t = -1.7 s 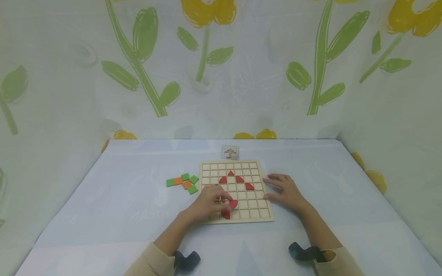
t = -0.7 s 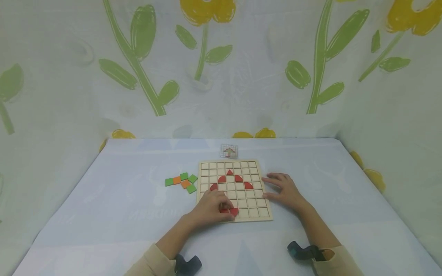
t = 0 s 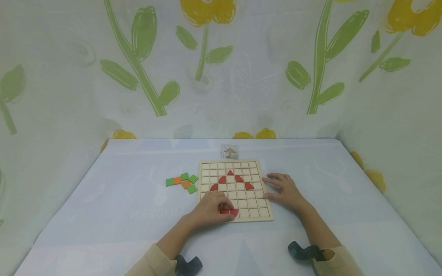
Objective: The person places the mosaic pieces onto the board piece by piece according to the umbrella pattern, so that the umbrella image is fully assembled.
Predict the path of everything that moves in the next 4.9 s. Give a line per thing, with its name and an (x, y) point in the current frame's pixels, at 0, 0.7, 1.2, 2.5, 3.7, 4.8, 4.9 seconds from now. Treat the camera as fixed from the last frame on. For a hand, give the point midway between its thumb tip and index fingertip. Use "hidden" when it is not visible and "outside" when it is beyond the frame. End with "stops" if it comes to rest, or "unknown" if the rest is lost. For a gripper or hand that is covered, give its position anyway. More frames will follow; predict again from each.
left hand: (232, 215) (231, 213) (224, 210) (193, 189) (185, 185) stops

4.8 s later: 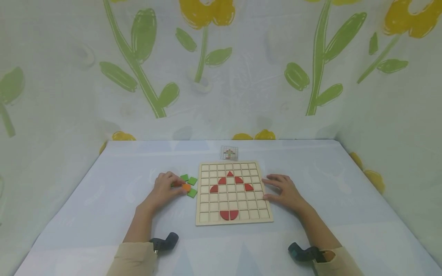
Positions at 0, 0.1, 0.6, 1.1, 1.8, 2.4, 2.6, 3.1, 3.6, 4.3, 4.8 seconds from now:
orange square tile: (186, 187) (187, 187) (192, 187) (200, 185) (214, 185) (223, 185) (225, 185) (229, 186) stops
left hand: (184, 189) (185, 189) (189, 190) (198, 188) (212, 189) (221, 188) (224, 188) (228, 188) stops

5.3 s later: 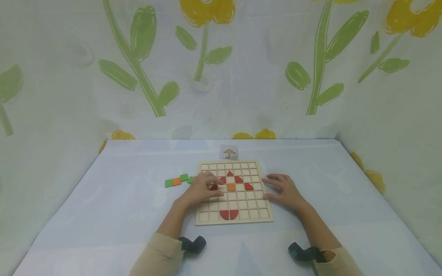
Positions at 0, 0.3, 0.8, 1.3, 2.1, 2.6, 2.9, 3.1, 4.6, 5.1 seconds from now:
orange square tile: (177, 182) (177, 182) (177, 182) (177, 182) (177, 182) (177, 182) (177, 182) (177, 185) (193, 186) (203, 191)
left hand: (223, 190) (217, 189) (207, 187) (199, 185) (182, 182) (175, 182) (175, 184) (175, 186) (192, 190) (203, 194)

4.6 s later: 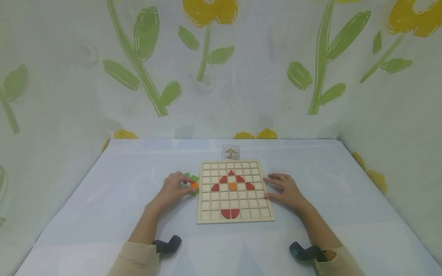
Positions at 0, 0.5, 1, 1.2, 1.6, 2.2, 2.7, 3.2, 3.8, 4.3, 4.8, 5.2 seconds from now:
orange square tile: (195, 186) (205, 190) (212, 194) (216, 196) (223, 200) (236, 202) stops
left hand: (193, 189) (204, 193) (212, 197) (216, 199) (224, 203) (236, 205) (236, 206) (233, 206) (230, 204) (218, 198) (206, 191) (196, 191)

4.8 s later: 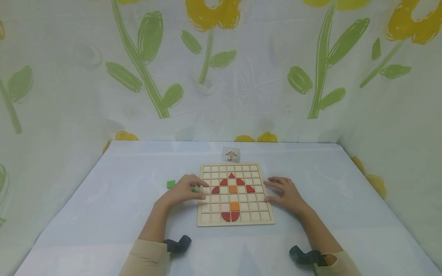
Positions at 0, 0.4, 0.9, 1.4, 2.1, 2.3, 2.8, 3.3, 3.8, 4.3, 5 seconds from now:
green square tile: (194, 193) (194, 193) (194, 193) (195, 193) (198, 189) (202, 189) (207, 183) (217, 182) (224, 181) (231, 180) (232, 180)
left hand: (206, 193) (197, 192) (191, 194) (192, 194) (196, 192) (200, 191) (205, 186) (214, 183) (223, 181) (230, 181) (231, 180)

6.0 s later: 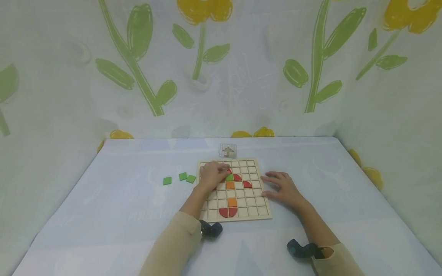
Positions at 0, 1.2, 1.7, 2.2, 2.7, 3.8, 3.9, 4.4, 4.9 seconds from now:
green square tile: (191, 179) (191, 179) (191, 179) (191, 179) (191, 179) (192, 182) (192, 181) (200, 182) (212, 182)
left hand: (229, 169) (217, 173) (205, 177) (193, 179) (189, 182) (188, 183) (189, 183) (197, 183) (210, 183)

